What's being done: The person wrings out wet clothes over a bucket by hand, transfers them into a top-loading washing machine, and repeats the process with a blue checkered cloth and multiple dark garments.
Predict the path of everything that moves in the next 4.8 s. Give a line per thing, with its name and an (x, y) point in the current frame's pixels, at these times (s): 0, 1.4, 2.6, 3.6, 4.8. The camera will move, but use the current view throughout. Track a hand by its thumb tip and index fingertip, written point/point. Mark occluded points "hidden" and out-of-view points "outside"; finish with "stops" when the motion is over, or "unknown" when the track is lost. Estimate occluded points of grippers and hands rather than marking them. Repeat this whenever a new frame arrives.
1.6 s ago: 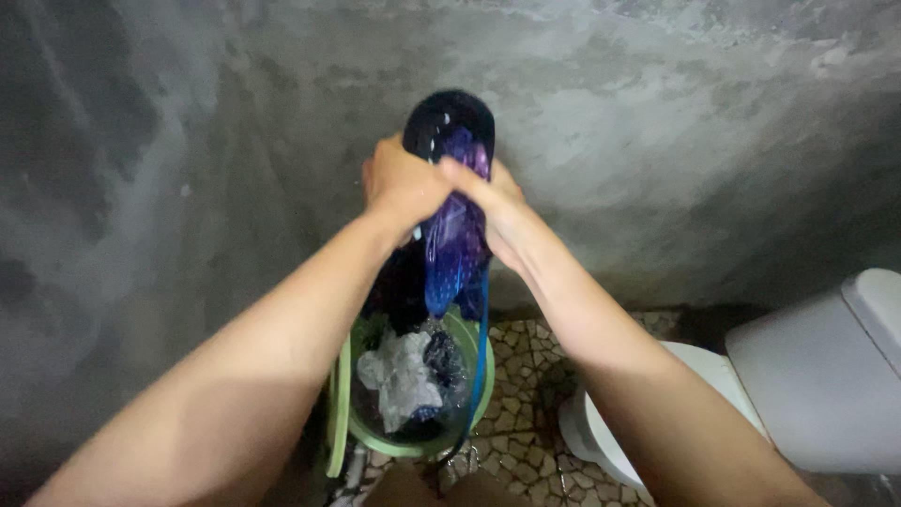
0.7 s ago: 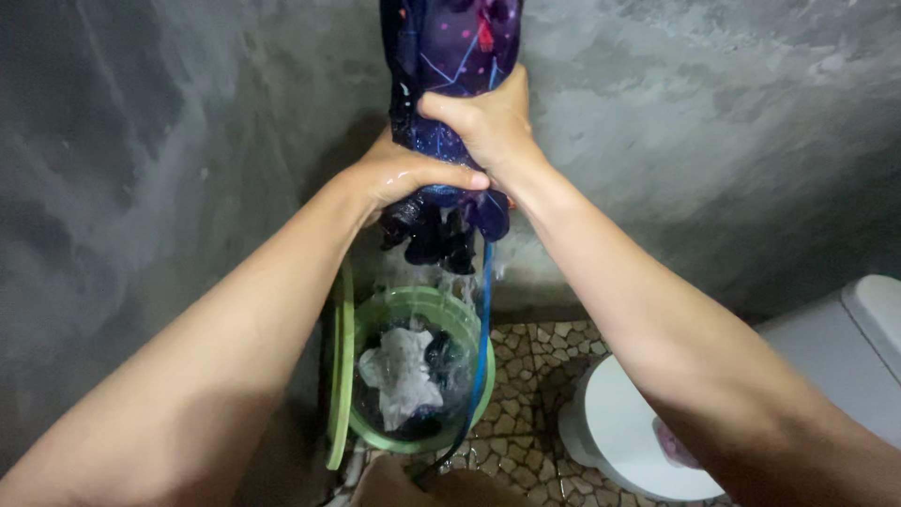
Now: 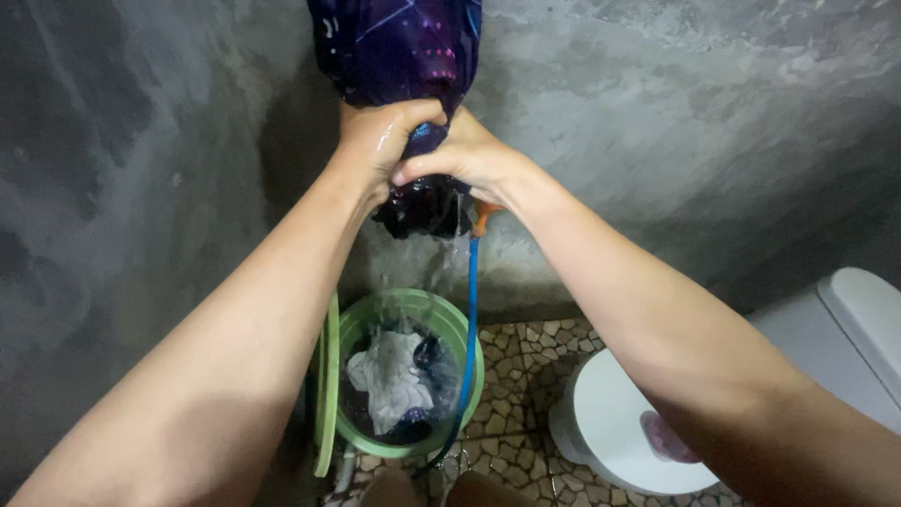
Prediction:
dark purple and black clothes bundle: (408, 92) (373, 114) (360, 151) (457, 159) (122, 326)
left hand: (436, 113)/(419, 90) (448, 86)/(444, 76) (439, 180)/(433, 167) (449, 325)/(372, 259) outside/(76, 406)
right hand: (403, 180)/(395, 127) (454, 124)/(407, 137) (402, 139)/(414, 66) (577, 19)/outside unknown

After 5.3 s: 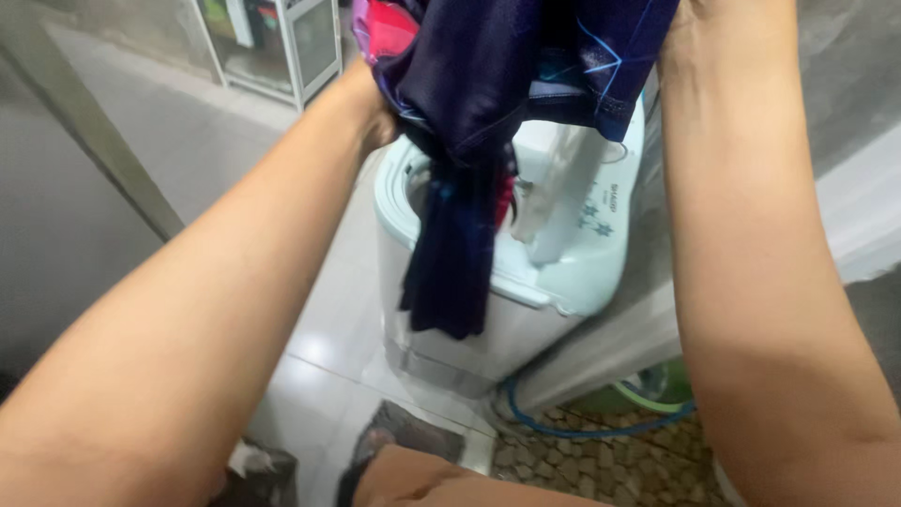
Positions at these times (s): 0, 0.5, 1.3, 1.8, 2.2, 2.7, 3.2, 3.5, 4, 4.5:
dark purple and black clothes bundle: (486, 92) (491, 120) (481, 188) (402, 194) (413, 195) (408, 214) (397, 216) (375, 226) (375, 226) hidden
left hand: (448, 29)/(475, 44) (495, 120)/(491, 136) (434, 248)/(449, 224) (388, 175)/(387, 196) (359, 169)/(364, 175) (376, 183)/(386, 179) (368, 183)/(380, 182) (365, 194)/(369, 196) (436, 337)/(440, 335) (580, 442)/(588, 445)

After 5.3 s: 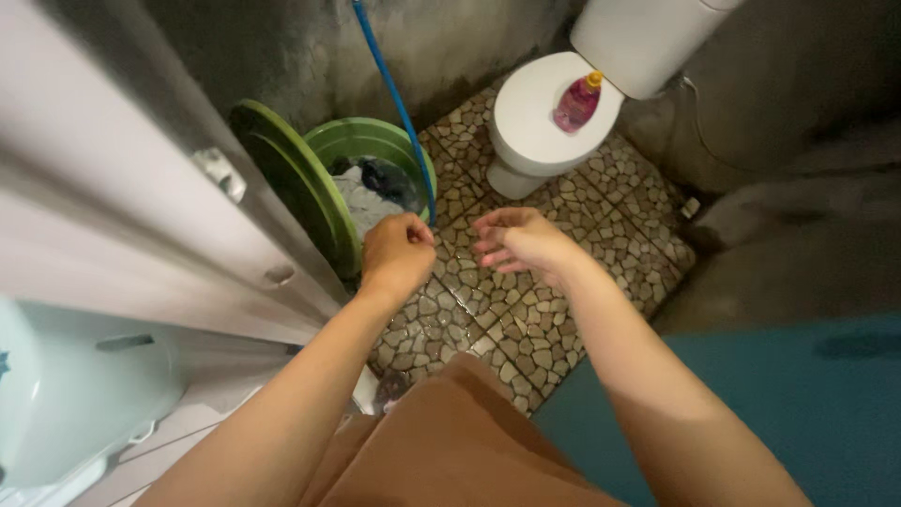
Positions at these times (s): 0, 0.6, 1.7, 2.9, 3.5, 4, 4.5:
blue checkered and white clothes bundle: (366, 204) (366, 204) (345, 200) (358, 189) (375, 98) outside outside
left hand: (420, 244)/(425, 242) (407, 158)/(408, 155) (384, 206)/(359, 192) (385, 205)/(360, 196) (391, 144)/(359, 140) (376, 84)/(279, 68) (268, 30)/(254, 26)
right hand: (487, 232)/(477, 228) (428, 150)/(416, 155) (360, 218)/(351, 201) (366, 195)/(364, 201) (351, 39)/(342, 42) outside outside

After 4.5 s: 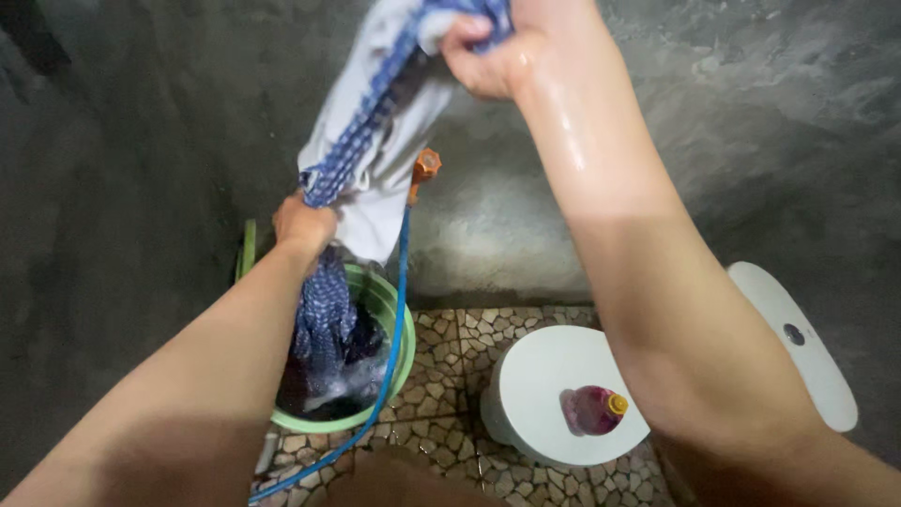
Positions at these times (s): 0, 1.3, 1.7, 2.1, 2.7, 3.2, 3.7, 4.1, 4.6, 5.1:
blue checkered and white clothes bundle: (363, 162) (345, 180) (355, 116) (332, 66) (359, 169) (352, 176) (353, 154) (368, 181) (372, 191) (368, 160)
left hand: (317, 206)/(314, 195) (363, 96)/(372, 80) (393, 204)/(282, 79) (356, 174)/(265, 133) (322, 81)/(316, 82) (361, 69)/(354, 49) (384, 129)/(348, 19) (399, 124)/(384, 79) (406, 129)/(376, 127) (398, 98)/(381, 76)
right hand: outside (332, 122)/(367, 89) (349, 21)/(398, 14) outside (432, 157)/(420, 180) (342, 127)/(349, 1) (346, 65)/(353, 22) (316, 53)/(339, 16) (357, 66)/(365, 74) (341, 164)/(344, 123)

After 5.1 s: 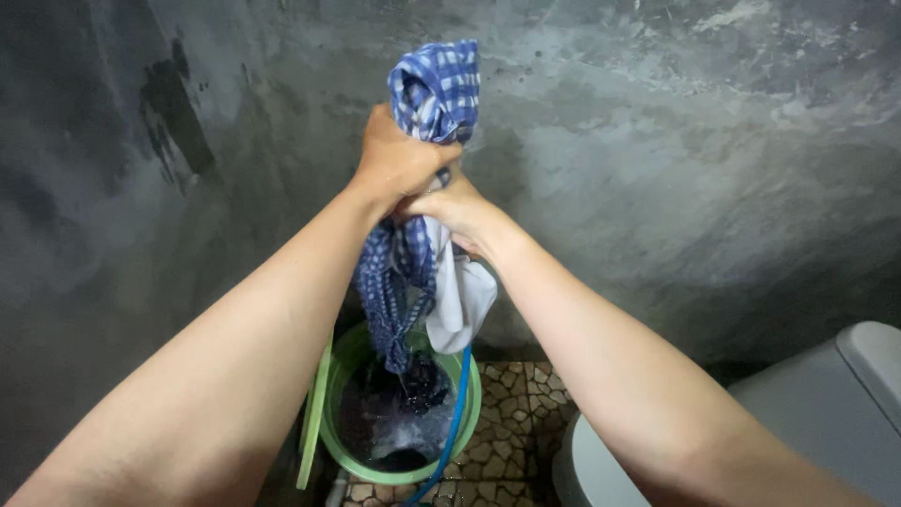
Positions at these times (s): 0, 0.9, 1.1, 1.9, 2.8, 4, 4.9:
blue checkered and white clothes bundle: (425, 204) (343, 158) (339, 176) (330, 161) (325, 126) (307, 157) (322, 159)
left hand: (456, 145)/(438, 124) (421, 175)/(397, 162) (406, 166)/(378, 153) (436, 128)/(383, 103) (412, 134)/(425, 87) (388, 140)/(396, 132) (402, 166)/(399, 137)
right hand: (400, 211)/(401, 170) (344, 160)/(346, 92) (375, 192)/(372, 124) (386, 164)/(389, 132) (402, 145)/(403, 73) (394, 123)/(346, 116) (338, 133)/(323, 131)

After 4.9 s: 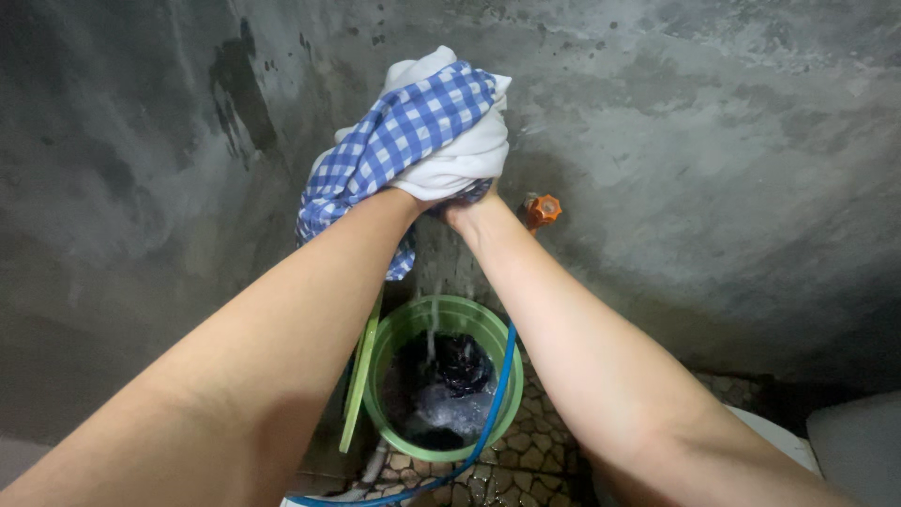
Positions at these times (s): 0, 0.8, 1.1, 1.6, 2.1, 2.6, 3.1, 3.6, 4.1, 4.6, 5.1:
blue checkered and white clothes bundle: (408, 144) (429, 184) (474, 195) (327, 270) outside outside outside (33, 282) (24, 330) outside outside
left hand: (487, 161)/(488, 129) (489, 224)/(471, 205) (423, 222)/(433, 214) (336, 413)/(327, 271) outside/(148, 416) outside (23, 298)/(58, 307) (22, 294)/(49, 290) outside outside outside
right hand: (428, 119)/(413, 114) (464, 164)/(465, 157) (482, 172)/(493, 144) (297, 272)/(296, 181) outside outside outside outside (47, 331)/(43, 265) outside outside

